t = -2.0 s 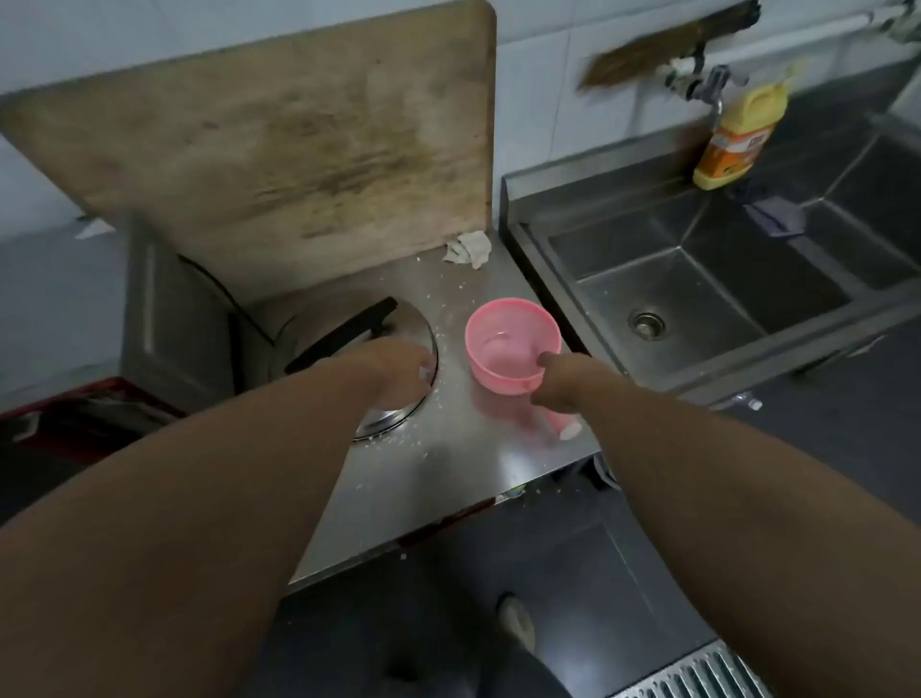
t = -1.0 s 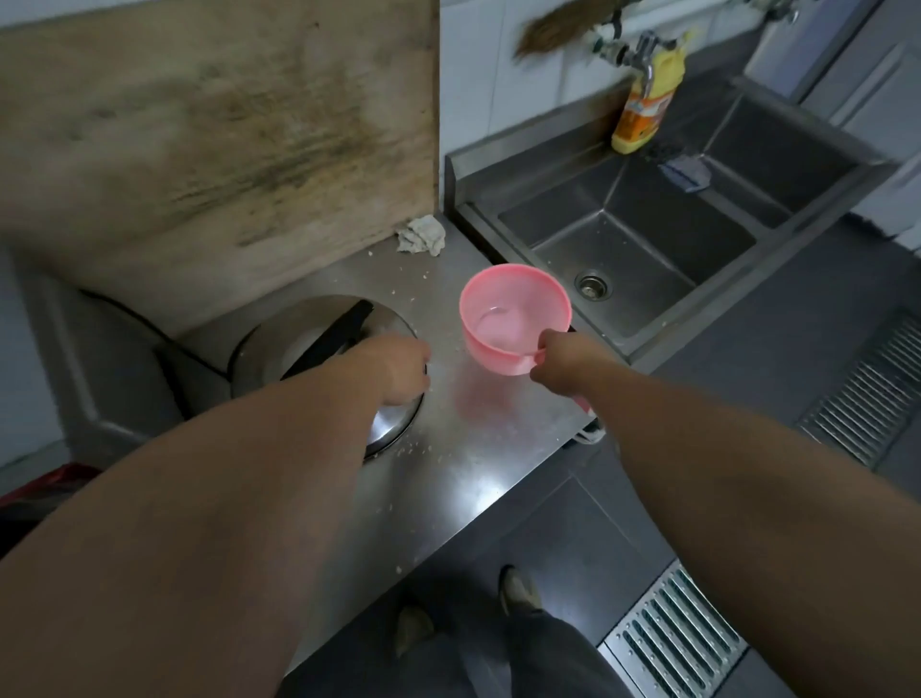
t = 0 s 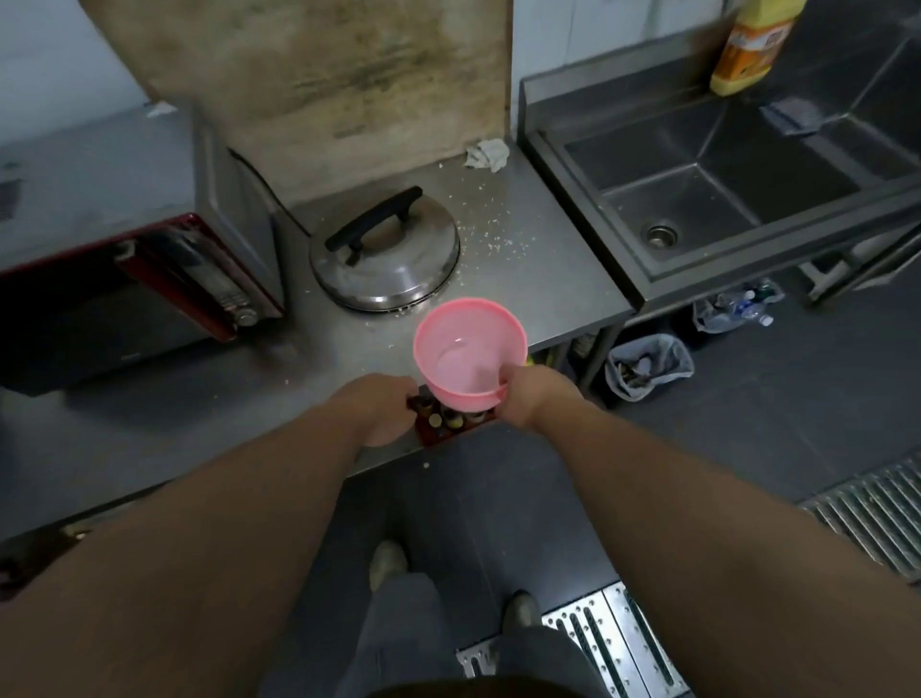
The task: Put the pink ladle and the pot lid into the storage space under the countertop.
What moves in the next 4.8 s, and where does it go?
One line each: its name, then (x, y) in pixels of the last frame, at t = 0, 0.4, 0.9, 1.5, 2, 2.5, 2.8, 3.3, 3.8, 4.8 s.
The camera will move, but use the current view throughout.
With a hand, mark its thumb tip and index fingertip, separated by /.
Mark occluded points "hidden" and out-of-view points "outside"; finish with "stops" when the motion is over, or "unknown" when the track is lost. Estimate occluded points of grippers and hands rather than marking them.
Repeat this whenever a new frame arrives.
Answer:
pink plastic ladle: (471, 353) (460, 417) (386, 450) (386, 443) (375, 426) (377, 437) stops
steel pot lid with black handle: (384, 249) (384, 249) (384, 249) (384, 249) (384, 249) (384, 249) (384, 249) (384, 249) (388, 257) (397, 271)
left hand: (410, 410)/(411, 393) (380, 476)/(379, 455) (320, 496)/(326, 479) (348, 498)/(355, 482) (357, 481)/(364, 466) (352, 492)/(360, 481) (346, 453)/(361, 440) (320, 283)/(330, 260) (361, 210)/(368, 191) (381, 210)/(393, 190)
right hand: (502, 405)/(505, 382) (494, 464)/(494, 438) (408, 490)/(412, 467) (391, 462)/(399, 444) (378, 451)/(390, 430) (390, 484)/(404, 460) (388, 443)/(408, 428) (449, 326)/(466, 305) (447, 274)/(467, 247) (433, 268)/(450, 239)

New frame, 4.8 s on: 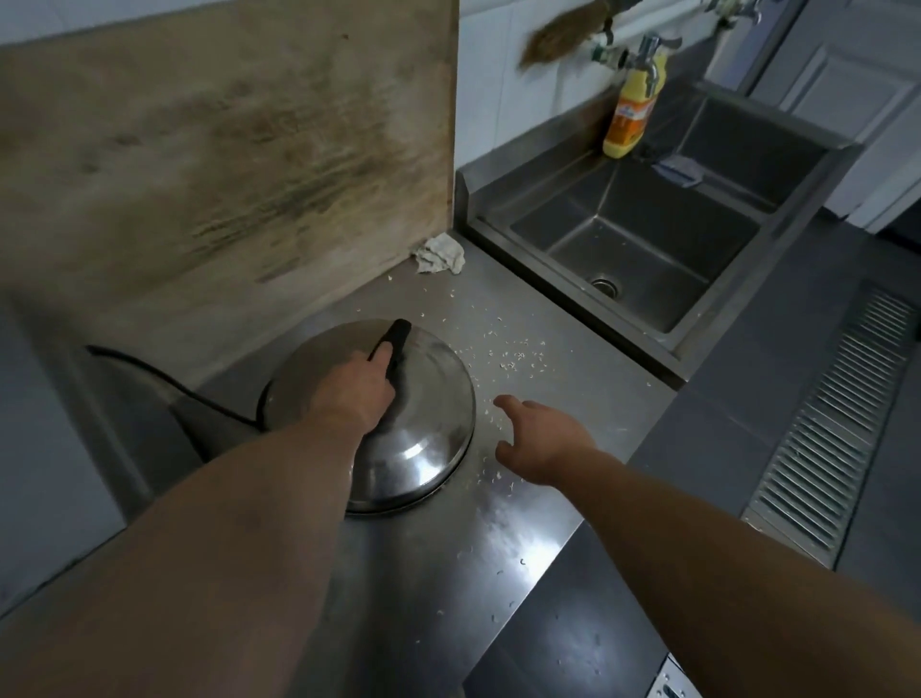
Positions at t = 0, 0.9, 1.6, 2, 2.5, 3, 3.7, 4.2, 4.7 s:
steel pot lid with black handle: (370, 414) (494, 595) outside outside outside outside outside outside outside
left hand: (382, 373)/(384, 339) (541, 620)/(520, 531) outside outside outside outside outside outside outside
right hand: (497, 437)/(498, 389) (701, 524)/(682, 444) outside outside outside outside outside outside outside

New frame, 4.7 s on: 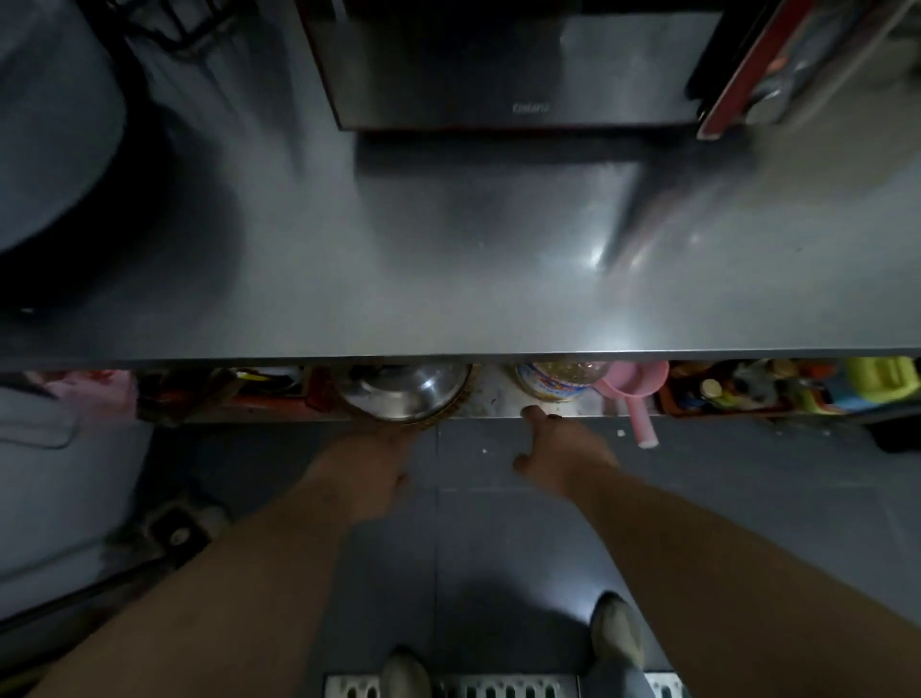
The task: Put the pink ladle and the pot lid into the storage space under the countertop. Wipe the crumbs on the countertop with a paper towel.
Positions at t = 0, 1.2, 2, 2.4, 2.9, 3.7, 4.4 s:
left hand: (404, 472)/(415, 422) outside outside outside outside outside outside
right hand: (516, 459)/(523, 407) outside outside outside outside outside outside

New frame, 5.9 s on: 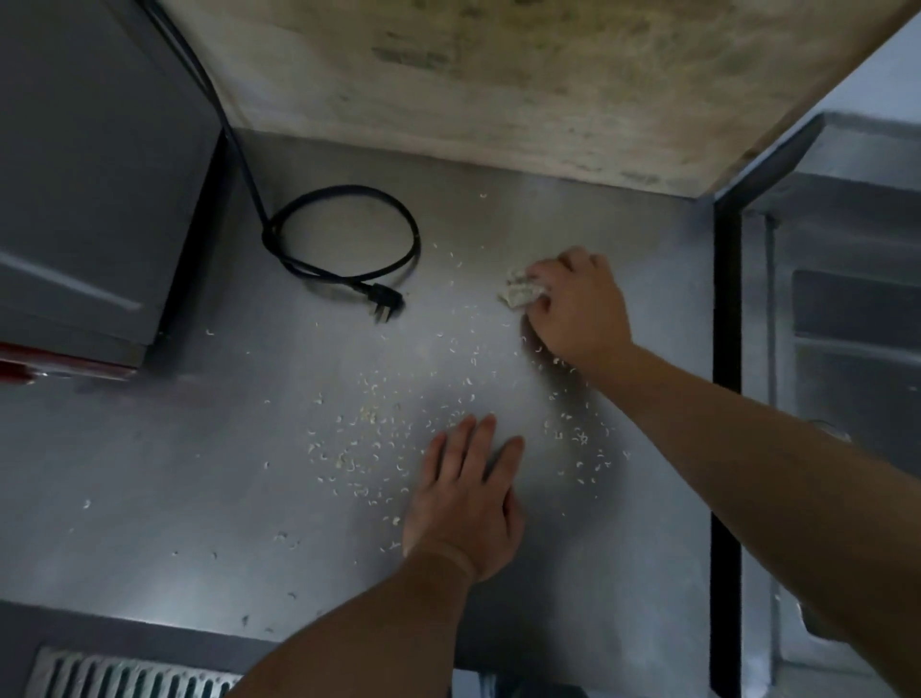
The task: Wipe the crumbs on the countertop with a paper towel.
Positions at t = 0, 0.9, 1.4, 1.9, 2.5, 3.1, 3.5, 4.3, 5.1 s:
crumpled white paper towel: (521, 292) (487, 325) (522, 221) (431, 221) (266, 329) (186, 324) (333, 394) (387, 260) (405, 276)
black power cord with plug: (335, 239) (335, 239) (335, 239) (335, 239) (335, 239) (335, 239) (335, 239) (402, 198) (369, 200)
pale yellow crumbs: (396, 439) (396, 439) (396, 439) (396, 439) (396, 439) (396, 439) (338, 476) (315, 492) (315, 492)
left hand: (510, 496)/(508, 445) (512, 492)/(496, 432) (448, 389)/(434, 324) (224, 373)/(205, 324) (204, 416)/(197, 374) (195, 425)/(193, 378) (188, 414)/(185, 374) (191, 398)/(196, 351) (249, 385)/(252, 335)
right hand: (542, 300)/(533, 274) (516, 335)/(497, 306) (545, 236)/(536, 205) (454, 234)/(445, 203) (281, 342)/(270, 307) (216, 333)/(189, 318) (366, 408)/(324, 390) (411, 276)/(403, 246) (423, 294)/(418, 265)

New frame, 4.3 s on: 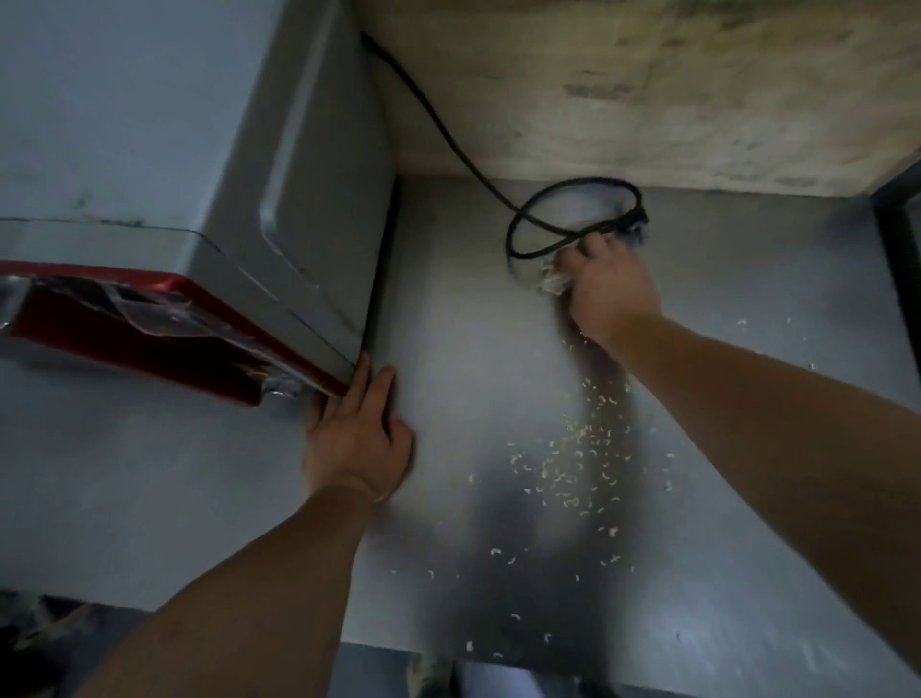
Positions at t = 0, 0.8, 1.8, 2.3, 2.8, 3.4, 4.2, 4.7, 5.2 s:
crumpled white paper towel: (555, 278) (591, 288) (485, 319) (505, 373) (481, 514) (643, 325) (869, 307) (804, 280) (689, 443)
black power cord with plug: (570, 219) (538, 223) stops
pale yellow crumbs: (583, 461) (583, 461) (583, 461) (583, 461) (593, 462) (587, 542) stops
left hand: (394, 416)/(384, 373) (447, 401)/(440, 355) (447, 402)/(440, 346) (436, 398)/(441, 349) (435, 399)/(439, 350) (446, 402)/(441, 351) (548, 366)/(539, 317) (627, 382)/(604, 320) (622, 378)/(603, 320)
right hand: (584, 290)/(572, 263) (617, 302)/(604, 275) (510, 334)/(494, 302) (527, 387)/(513, 355) (508, 537)/(480, 510) (671, 342)/(656, 315) (909, 327)/(905, 297) (844, 287)/(835, 264) (720, 467)/(695, 429)

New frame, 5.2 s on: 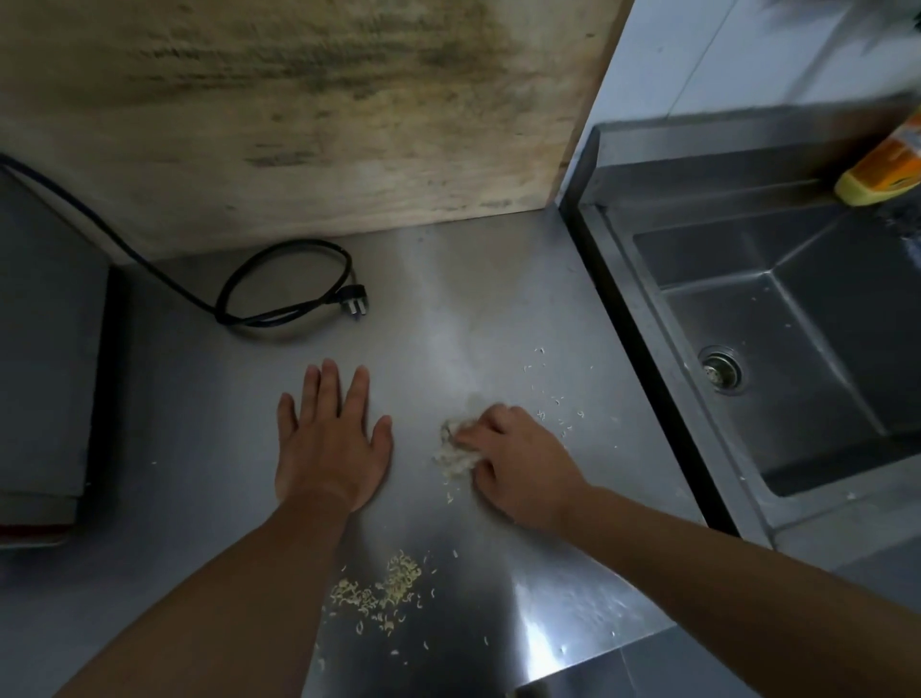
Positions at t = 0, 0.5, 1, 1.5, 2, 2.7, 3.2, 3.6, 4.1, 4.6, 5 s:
crumpled white paper towel: (456, 450) (433, 332) (441, 488) (524, 337) (511, 470) (522, 524) (599, 395) (506, 564) (685, 489) (594, 523) (687, 552)
pale yellow crumbs: (381, 593) (381, 593) (381, 593) (381, 593) (381, 593) (396, 582) stops
right hand: (484, 463)/(460, 436) (453, 339)/(440, 320) (471, 494)/(443, 463) (547, 353)/(536, 328) (541, 487)/(524, 451) (546, 545)/(533, 512) (623, 419)/(614, 392) (523, 593)/(515, 552) (703, 517)/(702, 487) (604, 548)/(603, 516) (695, 589)/(705, 557)

